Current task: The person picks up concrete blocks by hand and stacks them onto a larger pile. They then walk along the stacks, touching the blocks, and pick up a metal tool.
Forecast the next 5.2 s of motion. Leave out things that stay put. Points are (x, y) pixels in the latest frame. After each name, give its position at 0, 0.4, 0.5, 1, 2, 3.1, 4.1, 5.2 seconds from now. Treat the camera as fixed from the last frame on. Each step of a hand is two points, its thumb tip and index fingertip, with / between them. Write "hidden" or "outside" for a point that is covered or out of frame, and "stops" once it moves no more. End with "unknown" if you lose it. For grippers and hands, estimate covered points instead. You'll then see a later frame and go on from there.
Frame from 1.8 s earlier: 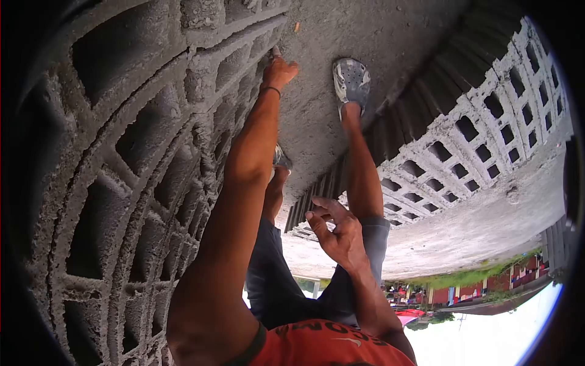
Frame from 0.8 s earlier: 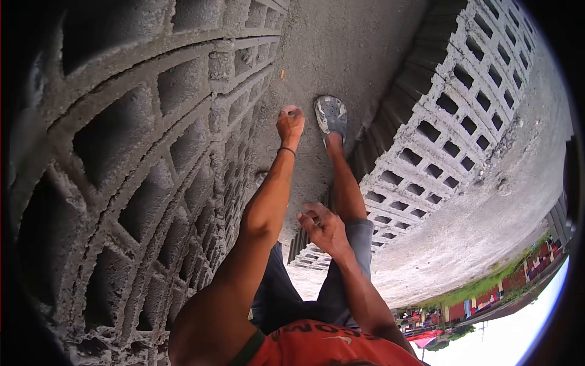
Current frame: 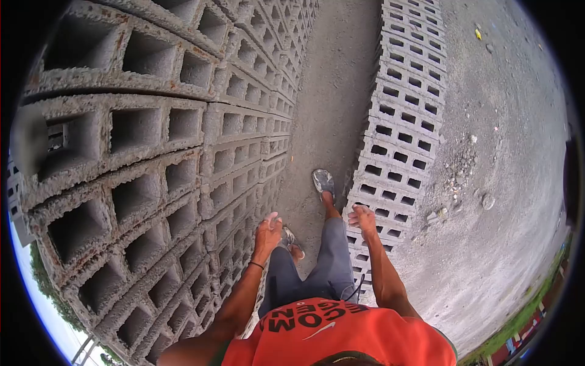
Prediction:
left hand: (281, 220)/(276, 213) (201, 308)/(197, 289) (176, 345)/(169, 327) unknown
right hand: (356, 207)/(352, 208) (365, 240)/(364, 240) (358, 242)/(358, 241) (378, 200)/(379, 205) (376, 101)/(377, 106) (362, 9)/(365, 17) (354, 2)/(359, 9) unknown

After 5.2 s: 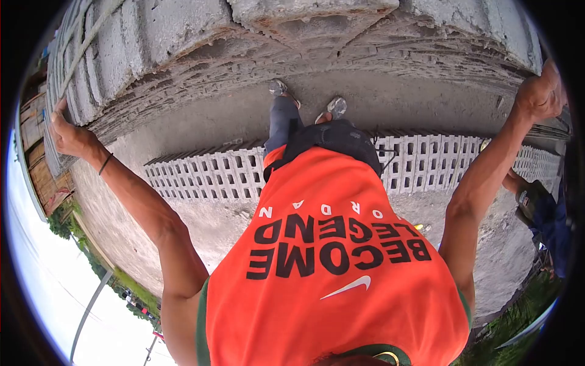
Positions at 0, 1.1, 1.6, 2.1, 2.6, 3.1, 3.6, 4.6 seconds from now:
left hand: (54, 117)/(65, 97) (55, 117)/(65, 96) (56, 118)/(65, 96) (52, 115)/(62, 95) (69, 36)/(90, 20) (72, 47)/(85, 41) (73, 41)/(89, 35) (87, 36)/(91, 30)

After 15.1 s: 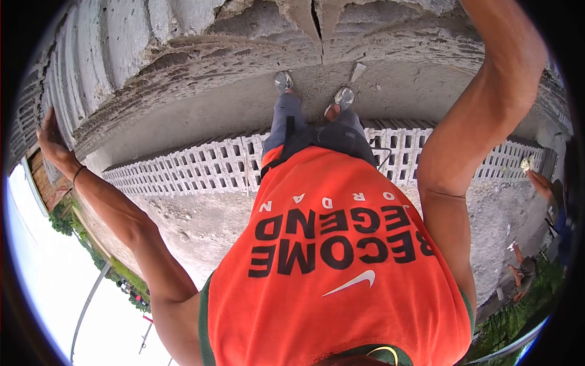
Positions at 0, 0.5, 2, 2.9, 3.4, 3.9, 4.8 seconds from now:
left hand: (41, 130)/(51, 106) (42, 130)/(53, 107) (59, 50)/(77, 31) (66, 59)/(79, 31) (71, 61)/(78, 33) (57, 62)/(73, 66) (75, 200)/(71, 200)

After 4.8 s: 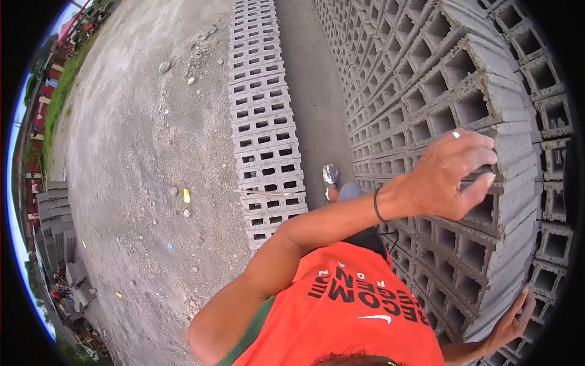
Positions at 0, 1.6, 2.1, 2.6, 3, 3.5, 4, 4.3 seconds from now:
left hand: (481, 179)/(487, 160) (255, 6)/(254, 6) outside outside outside outside outside outside

